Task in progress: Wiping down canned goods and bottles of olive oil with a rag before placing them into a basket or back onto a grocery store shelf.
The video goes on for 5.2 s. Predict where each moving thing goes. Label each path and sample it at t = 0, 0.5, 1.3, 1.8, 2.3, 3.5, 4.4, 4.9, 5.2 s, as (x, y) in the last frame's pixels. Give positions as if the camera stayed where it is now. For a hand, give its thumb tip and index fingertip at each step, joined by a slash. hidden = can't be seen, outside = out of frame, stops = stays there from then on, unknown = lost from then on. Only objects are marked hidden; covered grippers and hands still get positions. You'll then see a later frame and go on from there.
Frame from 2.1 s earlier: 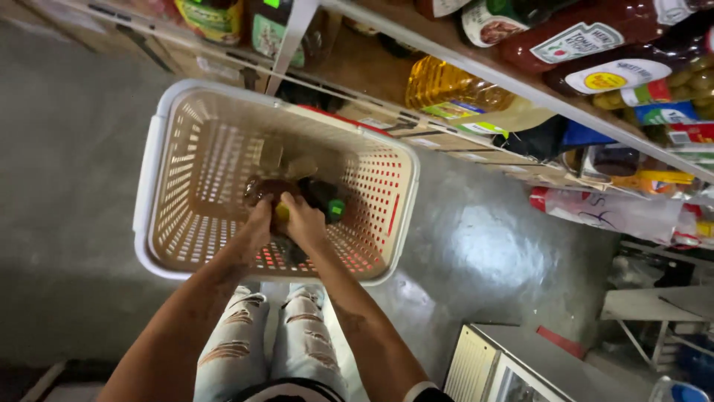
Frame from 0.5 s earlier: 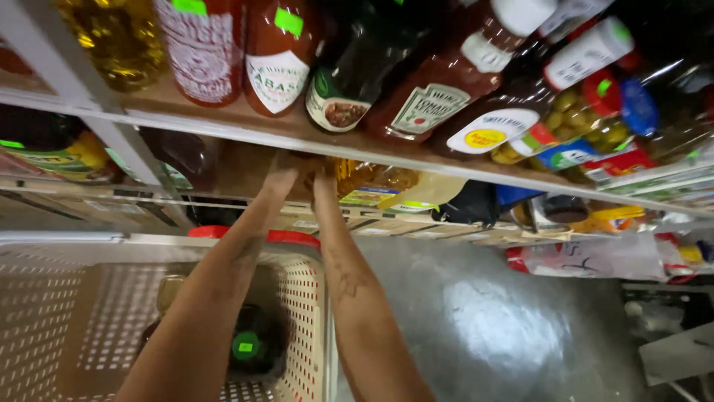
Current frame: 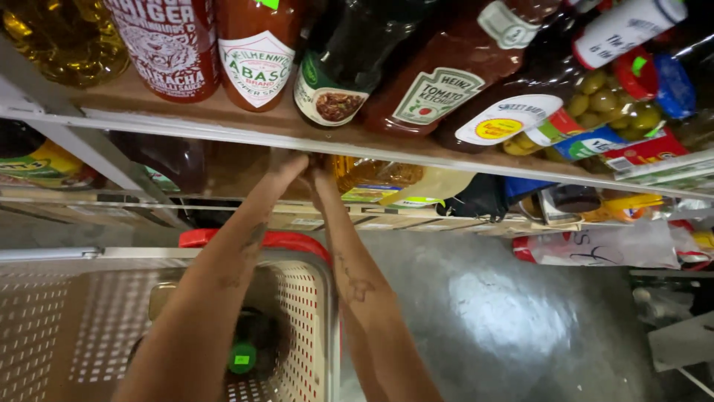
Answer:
large olive oil bottle with green cap: hidden (294, 178) outside outside outside outside (245, 377) outside outside
left hand: (305, 151)/(303, 137) (265, 158)/(277, 158) outside/(195, 325) outside outside outside/(196, 383) outside/(218, 348) outside/(154, 386) outside/(211, 363)
right hand: (307, 157)/(308, 143) (275, 183)/(313, 151) outside/(317, 393) (234, 360)/(228, 361) outside outside outside (405, 390)/(394, 292) unknown

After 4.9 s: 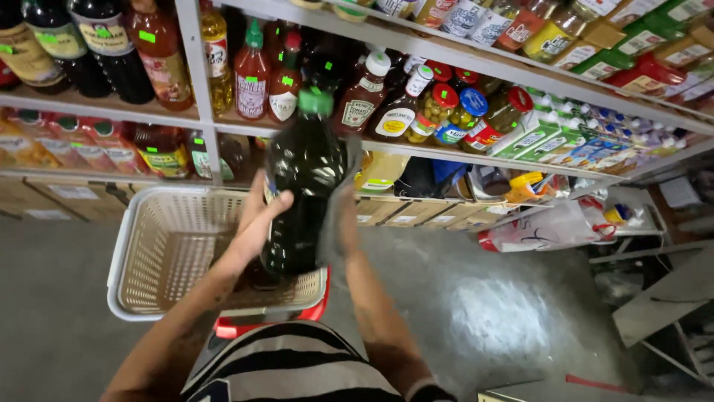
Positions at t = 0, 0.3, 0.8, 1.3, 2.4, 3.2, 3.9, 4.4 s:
large olive oil bottle with green cap: (302, 190) (297, 201) (290, 189) (299, 199) (263, 162) (287, 215) (309, 161) (302, 207)
gray rag: (339, 207) (328, 156) (300, 211) (336, 191) (308, 263) (285, 139) (337, 223) (330, 164)
left hand: (292, 197)/(273, 166) (289, 205)/(283, 176) (274, 193)/(268, 177) (280, 197)/(277, 171) (228, 180)/(261, 157) (250, 200)/(285, 196) (307, 200)/(267, 139) (294, 208)/(280, 173)
right hand: (342, 189)/(342, 170) (319, 167)/(323, 137) (296, 232)/(299, 206) (328, 170)/(335, 142) (328, 228)/(303, 220) (304, 139)/(291, 108) (341, 210)/(331, 196) (331, 156)/(333, 128)

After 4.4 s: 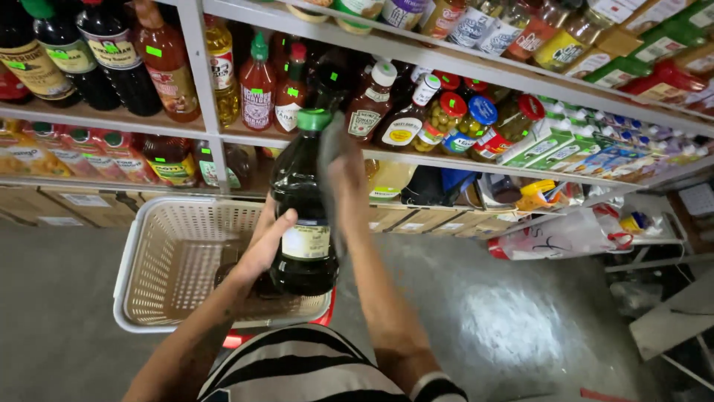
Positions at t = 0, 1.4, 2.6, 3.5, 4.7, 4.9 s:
large olive oil bottle with green cap: (305, 210) (289, 180) (291, 170) (322, 187) (313, 191) (315, 185)
gray rag: (332, 168) (344, 202) (339, 207) (354, 145) (341, 138) (348, 165)
left hand: (295, 212)/(283, 176) (263, 193)/(294, 191) (265, 176)/(281, 161) (307, 182)/(316, 167) (313, 187)/(289, 146) (316, 191)/(295, 151)
right hand: (333, 159)/(336, 131) (353, 212)/(340, 195) (334, 178)/(334, 164) (364, 139)/(371, 106) (298, 165)/(309, 124) (343, 129)/(347, 105)

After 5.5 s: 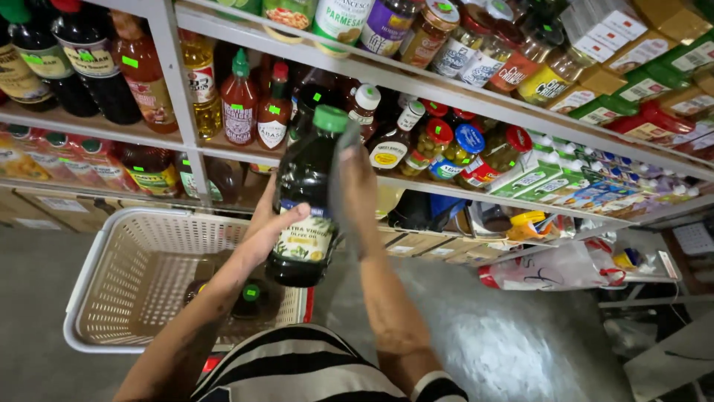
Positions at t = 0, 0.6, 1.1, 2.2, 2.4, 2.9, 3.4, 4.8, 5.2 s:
large olive oil bottle with green cap: (308, 203) (310, 212) (289, 182) (315, 164) (308, 189) (306, 212) (301, 196) (269, 176) (303, 179)
gray rag: (344, 179) (358, 199) (337, 205) (357, 236) (365, 200) (339, 178) (349, 244) (324, 252) (334, 277)
left hand: (306, 211)/(286, 167) (288, 213)/(298, 197) (260, 191)/(281, 186) (307, 194)/(277, 146) (286, 197)/(286, 171) (297, 211)/(291, 173) (269, 210)/(281, 170) (241, 200)/(251, 174) (237, 189)/(255, 159)
right hand: (346, 152)/(338, 145) (352, 157)/(332, 145) (333, 211)/(330, 194) (370, 203)/(362, 180) (375, 185)/(373, 172) (345, 144)/(339, 129) (327, 191)/(312, 176) (343, 218)/(331, 194) (316, 211)/(320, 181)

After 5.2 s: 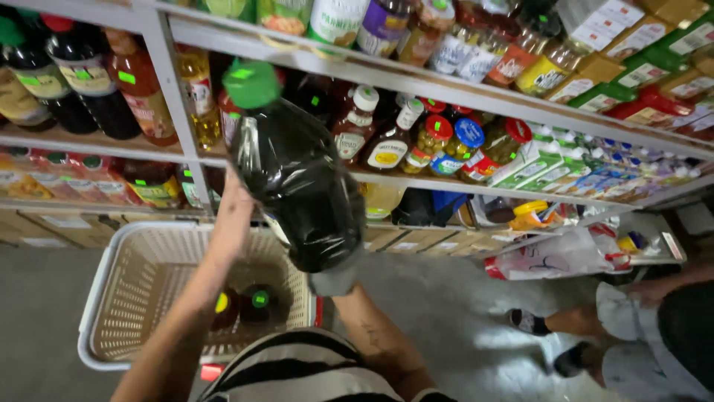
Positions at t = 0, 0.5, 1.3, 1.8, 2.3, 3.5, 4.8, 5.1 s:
large olive oil bottle with green cap: (299, 179) (287, 202) (269, 196) (292, 222) (306, 227) (331, 219) (307, 197) (307, 199)
gray rag: (337, 276) (327, 213) (321, 199) (298, 168) (266, 176) (373, 252) (329, 192) (326, 192)
left hand: (233, 194)/(249, 162) (253, 207)/(265, 179) (210, 195)/(251, 171) (295, 216)/(283, 194) (285, 221)/(287, 201) (336, 258)/(314, 184) (302, 202)/(297, 195) (304, 196)/(305, 196)
right hand: (315, 210)/(316, 180) (325, 190)/(336, 140) (318, 188)/(310, 176) (284, 173)/(315, 132) (345, 175)/(317, 168) (390, 253)/(404, 204) (305, 217)/(325, 203) (304, 214)/(321, 199)

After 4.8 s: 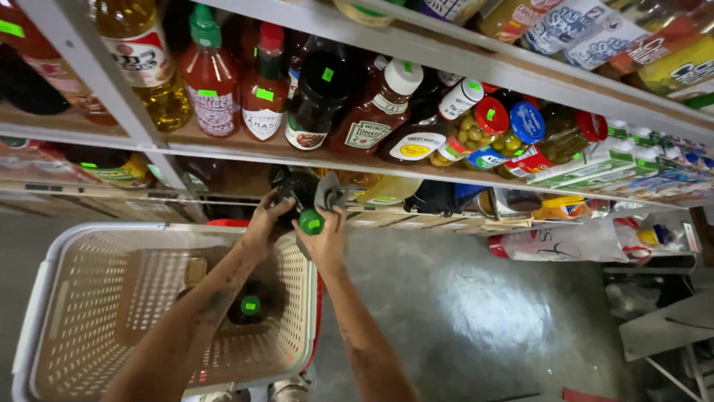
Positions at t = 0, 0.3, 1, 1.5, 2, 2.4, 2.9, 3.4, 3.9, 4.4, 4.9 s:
large olive oil bottle with green cap: (297, 199) (299, 192) (294, 185) (290, 191) (286, 189) (285, 187) (252, 188) stops
olive oil bottle with green cap: (252, 304) (252, 304) (252, 304) (252, 304) (252, 304) (252, 304) (252, 304) (246, 307) (249, 311) (302, 294) (319, 289)
gray rag: (327, 193) (322, 185) (314, 230) (299, 240) (292, 235) (290, 229) (280, 258) (244, 298) (261, 296) (354, 285) (356, 249)
left hand: (290, 203)/(284, 189) (294, 190)/(295, 187) (286, 176)/(287, 175) (282, 195)/(278, 179) (270, 176)/(279, 173) (279, 178)/(283, 168) (252, 242)/(255, 247) (239, 303)/(224, 307) (258, 344)/(240, 272) (297, 293)/(277, 215) (313, 275)/(288, 217)
right hand: (294, 224)/(321, 209) (293, 212)/(315, 194) (306, 222)/(318, 214) (289, 235)/(299, 210) (286, 219)/(293, 200) (288, 212)/(288, 200) (279, 264)/(290, 257) (238, 327)/(235, 307) (266, 332)/(260, 302) (385, 307)/(393, 261) (355, 264)/(368, 219)

